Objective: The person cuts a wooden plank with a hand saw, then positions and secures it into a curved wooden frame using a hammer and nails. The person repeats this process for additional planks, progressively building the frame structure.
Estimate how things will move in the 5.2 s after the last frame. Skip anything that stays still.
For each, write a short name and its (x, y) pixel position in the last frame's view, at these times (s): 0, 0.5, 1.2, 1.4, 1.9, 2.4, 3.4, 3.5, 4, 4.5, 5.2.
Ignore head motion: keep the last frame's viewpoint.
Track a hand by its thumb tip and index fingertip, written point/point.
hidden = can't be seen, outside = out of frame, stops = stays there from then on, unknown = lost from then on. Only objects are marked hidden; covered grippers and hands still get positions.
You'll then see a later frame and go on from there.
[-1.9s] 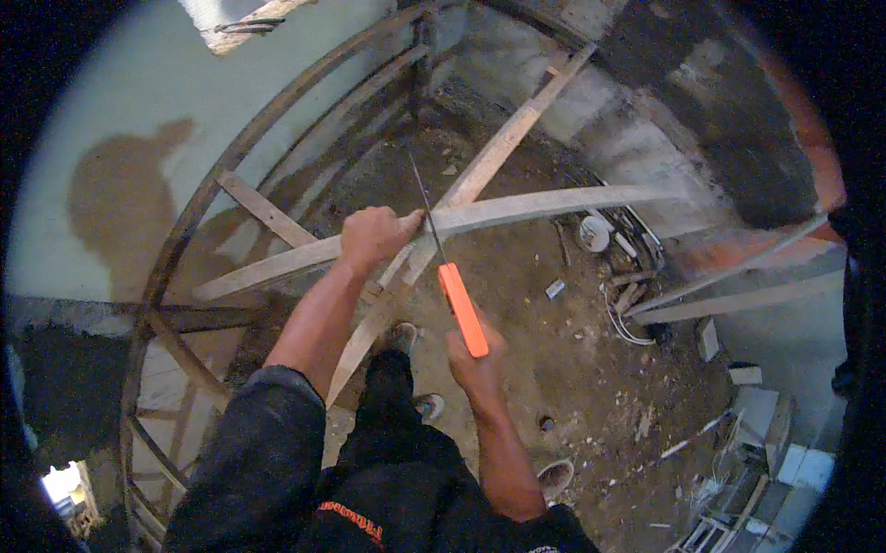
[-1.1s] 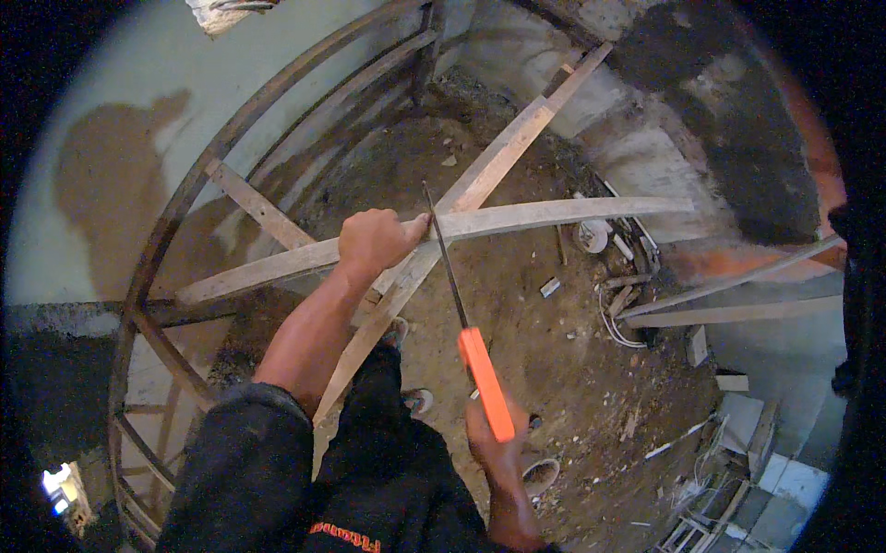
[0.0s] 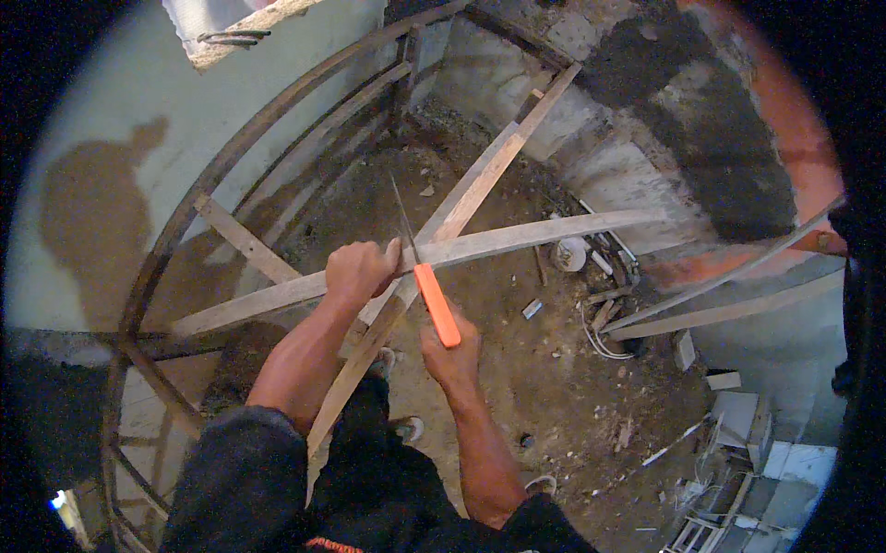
hand saw with orange handle: (428, 285) (432, 289) (457, 368) (429, 284) (440, 325) (453, 359) (465, 408) (445, 330) (430, 284) (428, 276) (480, 412)
right hand: (434, 350)/(434, 326) (433, 339)/(439, 334) (454, 408)/(457, 395) (432, 333)/(436, 330) (439, 389)/(442, 375) (451, 405)/(460, 385) (452, 419)/(461, 404) (442, 376)/(449, 367) (435, 345)/(439, 333) (428, 330)/(432, 332) (461, 445)/(469, 425)

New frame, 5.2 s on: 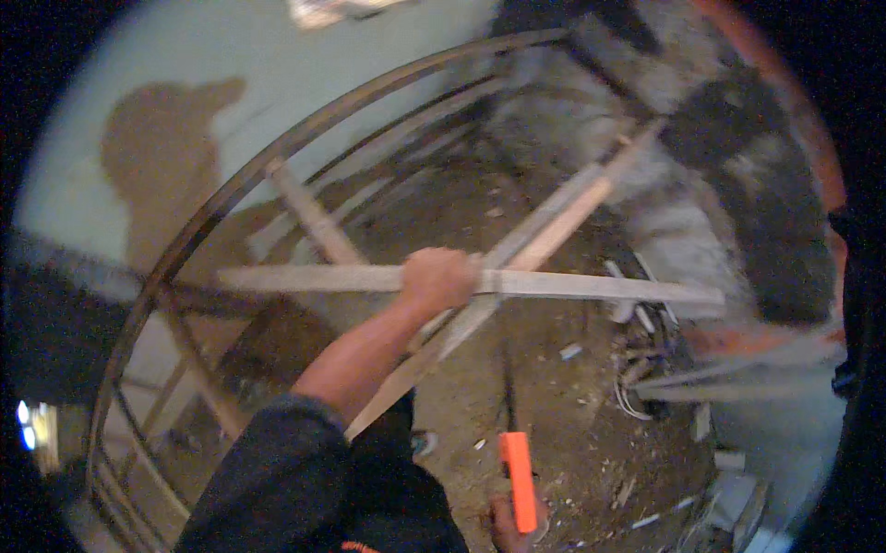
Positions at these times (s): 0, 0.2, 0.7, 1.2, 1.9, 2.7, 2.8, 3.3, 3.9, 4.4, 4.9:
hand saw with orange handle: (515, 449) (510, 301) (501, 305) (495, 306) (504, 436) (501, 368) (504, 444) (500, 341) (519, 413) (494, 306) (499, 309)
pale wooden plank: (485, 282) (486, 274) (485, 277) (483, 281) (484, 283) (486, 281) (485, 283) (488, 308) (482, 280) stops
left hand: (478, 262)/(451, 278) (478, 255)/(453, 270) (474, 260)/(447, 270) (472, 260)/(445, 273) (469, 263)/(442, 278) (471, 260)/(444, 270) (471, 261)/(446, 273) (478, 281)/(454, 293) (463, 263)/(444, 276) stops
right hand: (489, 478)/(501, 459) (491, 356)/(501, 363) (488, 359)/(495, 361) (483, 363)/(493, 356) (485, 476)/(499, 457) (482, 425)/(494, 422) (488, 473)/(498, 467) (470, 392)/(481, 385) (502, 472)/(520, 448) (483, 359)/(489, 352) (490, 362)/(497, 358)

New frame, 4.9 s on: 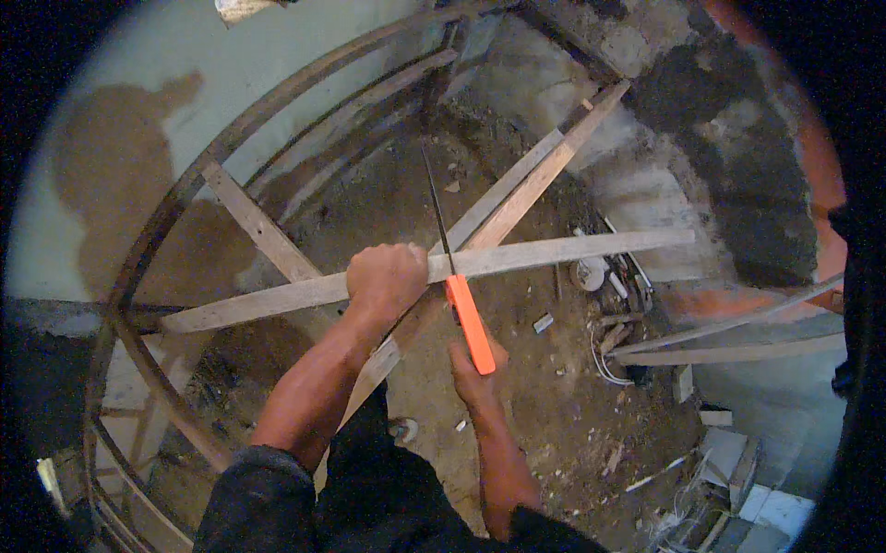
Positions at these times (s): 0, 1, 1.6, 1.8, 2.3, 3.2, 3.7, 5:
hand saw with orange handle: (461, 294) (488, 425) (461, 316) (489, 423) (460, 331) (481, 411) (515, 427) (643, 327)
pale wooden plank: (438, 267) (437, 260) (434, 258) (440, 262) (435, 262) (439, 263) (447, 263) (482, 285)
left hand: (416, 254)/(400, 269) (409, 248)/(389, 258) (408, 245)/(388, 253) (412, 253)/(396, 262) (409, 246)/(391, 256) (412, 251)/(394, 259) (413, 256)/(395, 259) (461, 296)/(454, 286)
right hand: (455, 353)/(464, 346) (470, 465)/(492, 431) (448, 375)/(463, 354) (479, 456)/(491, 439) (448, 402)/(466, 382) (466, 451)/(479, 427) (493, 432)/(503, 424) (665, 311)/(654, 306)

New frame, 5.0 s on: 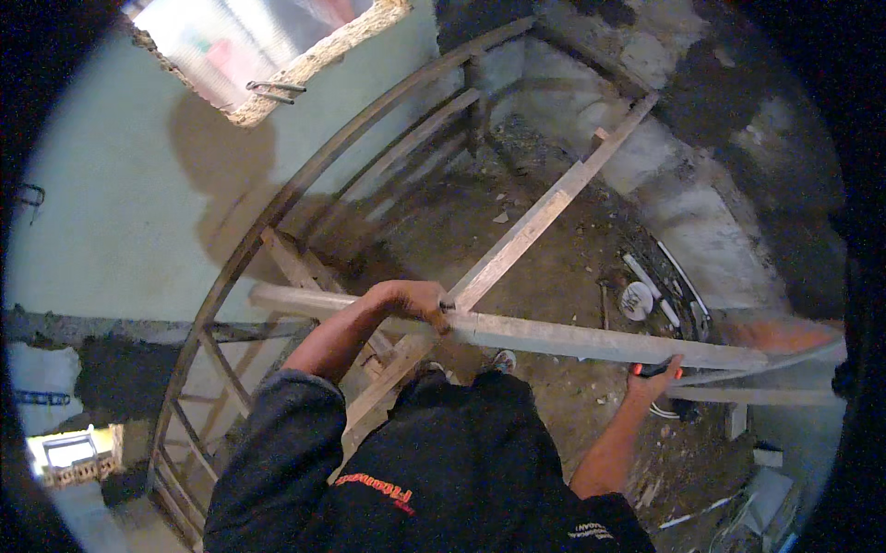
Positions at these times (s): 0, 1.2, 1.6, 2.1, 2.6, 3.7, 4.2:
hand saw with orange handle: (653, 371) (777, 359) (774, 363) (747, 273) (707, 217) (704, 238) (695, 219)
pale wooden plank: (478, 329) (367, 304) (366, 314) (407, 236) (451, 194) (591, 96) (565, 93)
sawn-off wooden plank piece: hidden (706, 330) (756, 326) (752, 244) (698, 190) (687, 183) (687, 183)
left hand: (445, 342)/(450, 330) (461, 289)/(440, 290) (403, 329)/(397, 299) (425, 224)/(386, 202) (478, 195)/(450, 181) (571, 79)/(577, 90) (579, 115)/(559, 111)
right hand: (677, 357)/(669, 349) (783, 323)/(777, 312) (761, 329)/(770, 336) (728, 243)/(734, 252) (680, 198)/(684, 206) (690, 194)/(693, 199) (690, 186)/(692, 189)

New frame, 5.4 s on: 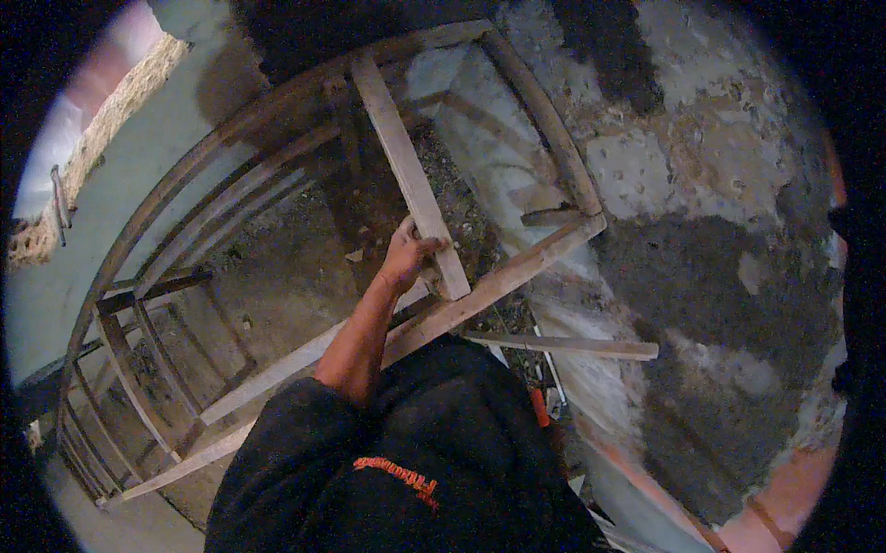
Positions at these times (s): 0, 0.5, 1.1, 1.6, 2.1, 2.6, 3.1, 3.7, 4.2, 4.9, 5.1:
hand saw with orange handle: (539, 404) (568, 336) (611, 343) (479, 224) (466, 236) (471, 240) (486, 255) (491, 266) (495, 272) (495, 269) (496, 282)
pale wooden plank: (408, 173) (410, 172) (414, 173) (419, 170) (416, 169) (415, 161) (424, 168) (423, 160) (423, 162) (494, 30) (470, 78)
left hand: (443, 243)/(435, 217) (447, 242)/(441, 218) (455, 258)/(448, 232) (453, 261)/(457, 239) (370, 117)/(395, 113) (364, 89)/(388, 83) (373, 105)/(393, 102) (369, 104)/(392, 91) (368, 102)/(397, 89) (470, 10)/(497, 21) (549, 68)/(536, 53)
right hand: (544, 401)/(551, 398) (540, 369)/(543, 370) (592, 326)/(607, 324) (457, 272)/(482, 255) (446, 283)/(469, 257) (449, 291)/(470, 269) (462, 305)/(480, 283) (469, 314)/(485, 301) (471, 322)/(486, 305) (476, 308)/(492, 289) (477, 322)/(498, 309)

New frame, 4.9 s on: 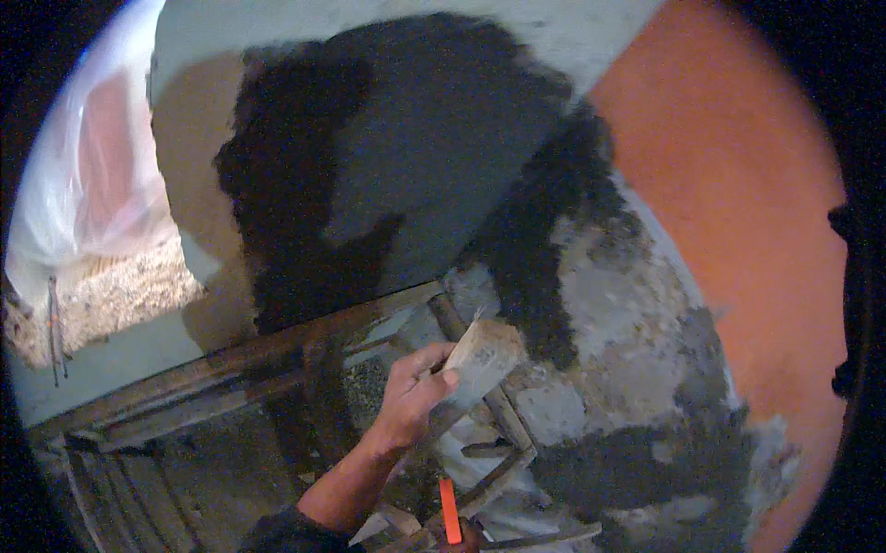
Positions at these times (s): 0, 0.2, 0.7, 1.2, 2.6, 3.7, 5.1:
hand saw with orange handle: (448, 500) (451, 511) outside outside outside outside outside
pale wooden plank: (464, 380) (455, 457) outside outside outside outside outside
left hand: (451, 376)/(463, 358) (502, 459)/(493, 420) outside outside outside stops
right hand: (436, 531)/(447, 515) (438, 542)/(454, 530) outside outside outside outside outside

